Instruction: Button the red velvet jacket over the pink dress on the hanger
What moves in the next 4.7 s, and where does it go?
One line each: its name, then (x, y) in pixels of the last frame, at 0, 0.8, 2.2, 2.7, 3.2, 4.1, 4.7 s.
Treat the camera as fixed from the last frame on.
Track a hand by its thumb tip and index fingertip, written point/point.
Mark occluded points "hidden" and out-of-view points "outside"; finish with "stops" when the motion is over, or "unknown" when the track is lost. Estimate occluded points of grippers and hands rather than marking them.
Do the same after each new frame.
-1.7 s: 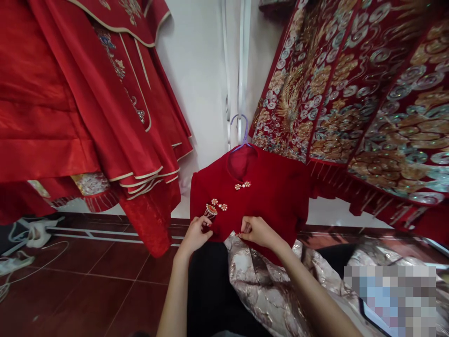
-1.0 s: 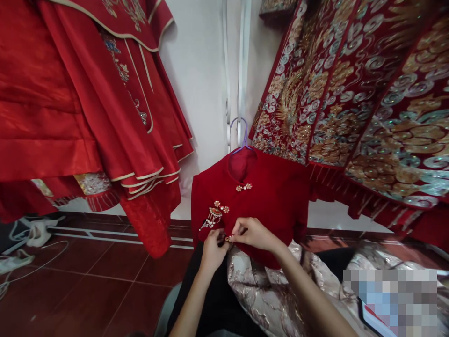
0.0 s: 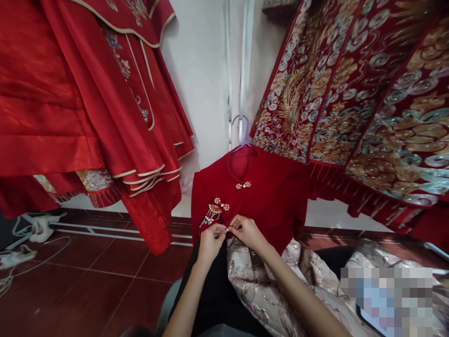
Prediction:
red velvet jacket: (249, 198) (251, 200) (253, 200) (254, 199) (260, 199) (261, 203) (241, 169)
left hand: (226, 233)/(227, 230) (227, 234)/(227, 230) (223, 205)/(224, 206) (227, 202)/(230, 199) (235, 185)/(246, 192) (248, 186)/(247, 184) (222, 174)/(209, 184)
right hand: (230, 228)/(230, 228) (233, 233)/(231, 230) (248, 245)/(243, 239) (241, 244)/(238, 239) (265, 249)/(260, 242) (263, 188)/(261, 175) (270, 180)/(280, 167)

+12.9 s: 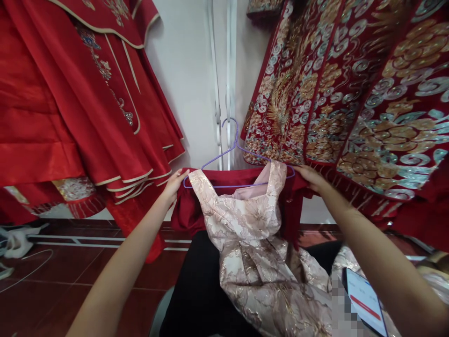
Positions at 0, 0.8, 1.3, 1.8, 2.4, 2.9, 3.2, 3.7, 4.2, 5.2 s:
red velvet jacket: (235, 181) (235, 182) (245, 197) (242, 206) (242, 208) (242, 208) (242, 206) (242, 205) (239, 203) (239, 201)
left hand: (190, 171)/(189, 171) (197, 171)/(194, 172) (225, 193)/(230, 183) (231, 192)/(226, 188) (234, 193)/(234, 192) (238, 192)/(240, 195) (237, 193)/(239, 197) (236, 191)/(239, 192) (229, 190)/(233, 196) (220, 194)/(222, 194)
right hand: (289, 169)/(287, 168) (277, 182)/(276, 179) (257, 193)/(259, 173) (239, 194)/(238, 188) (239, 190)/(236, 186) (241, 191)/(241, 183) (241, 193)/(241, 183) (242, 190)/(241, 182) (240, 209)/(245, 193) (242, 233)/(237, 221)

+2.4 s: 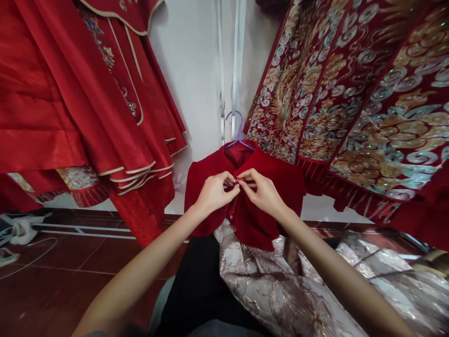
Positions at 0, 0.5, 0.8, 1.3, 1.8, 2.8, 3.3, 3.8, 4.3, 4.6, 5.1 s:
red velvet jacket: (245, 200) (245, 200) (245, 199) (245, 198) (242, 196) (242, 194) stops
left hand: (236, 187)/(237, 185) (241, 186)/(242, 188) (240, 187)/(242, 190) (239, 184)/(242, 186) (231, 184)/(236, 189) (222, 187)/(224, 187) (208, 189)/(208, 195) (212, 192)/(213, 195) (214, 197)/(214, 194) stops
right hand: (242, 183)/(239, 180) (244, 185)/(244, 177) (244, 186)/(244, 177) (245, 183)/(244, 176) (242, 203)/(248, 187) (245, 225)/(240, 213) (227, 205)/(224, 199) (223, 200)/(216, 196) (222, 201)/(215, 197) (223, 199)/(216, 196) (218, 197)/(215, 196)

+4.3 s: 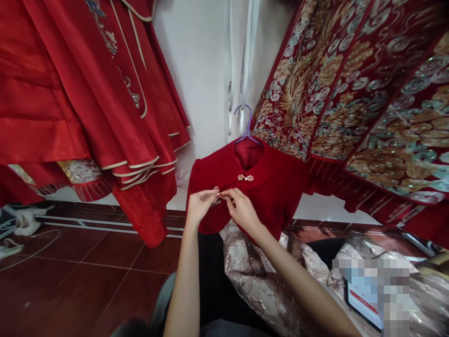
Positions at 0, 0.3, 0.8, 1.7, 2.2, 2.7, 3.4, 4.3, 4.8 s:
left hand: (220, 194)/(219, 191) (221, 196)/(219, 192) (220, 196)/(219, 192) (207, 211)/(208, 211) (208, 211)/(212, 216) (218, 216)/(219, 219) (217, 222)/(219, 219) stops
right hand: (228, 198)/(220, 194) (228, 196)/(221, 193) (224, 194)/(220, 193) (239, 224)/(239, 220) (236, 227)/(236, 224) (221, 221)/(223, 219) (222, 219)/(222, 217) (224, 226)/(227, 220) (222, 222)/(224, 219)

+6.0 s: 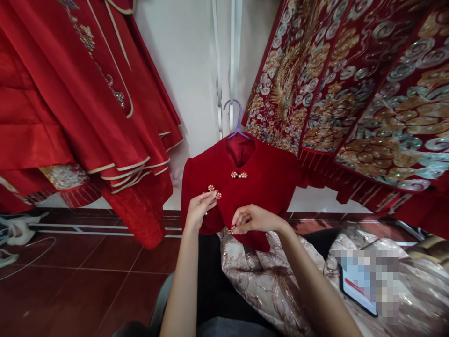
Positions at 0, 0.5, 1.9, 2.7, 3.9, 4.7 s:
red velvet jacket: (240, 190) (241, 189) (246, 190) (237, 163) (243, 162) (188, 214)
pink brocade dress: (258, 275) (258, 275) (258, 275) (258, 275) (256, 252) (255, 249)
left hand: (217, 195)/(217, 193) (221, 192)/(221, 193) (244, 178)/(243, 180) (203, 177)/(202, 185) (209, 172)/(198, 160) (188, 179)/(190, 182)
right hand: (236, 234)/(233, 228) (239, 236)/(236, 230) (280, 229)/(264, 220) (251, 168)/(275, 158) (271, 163)/(292, 157) (297, 172)/(297, 175)

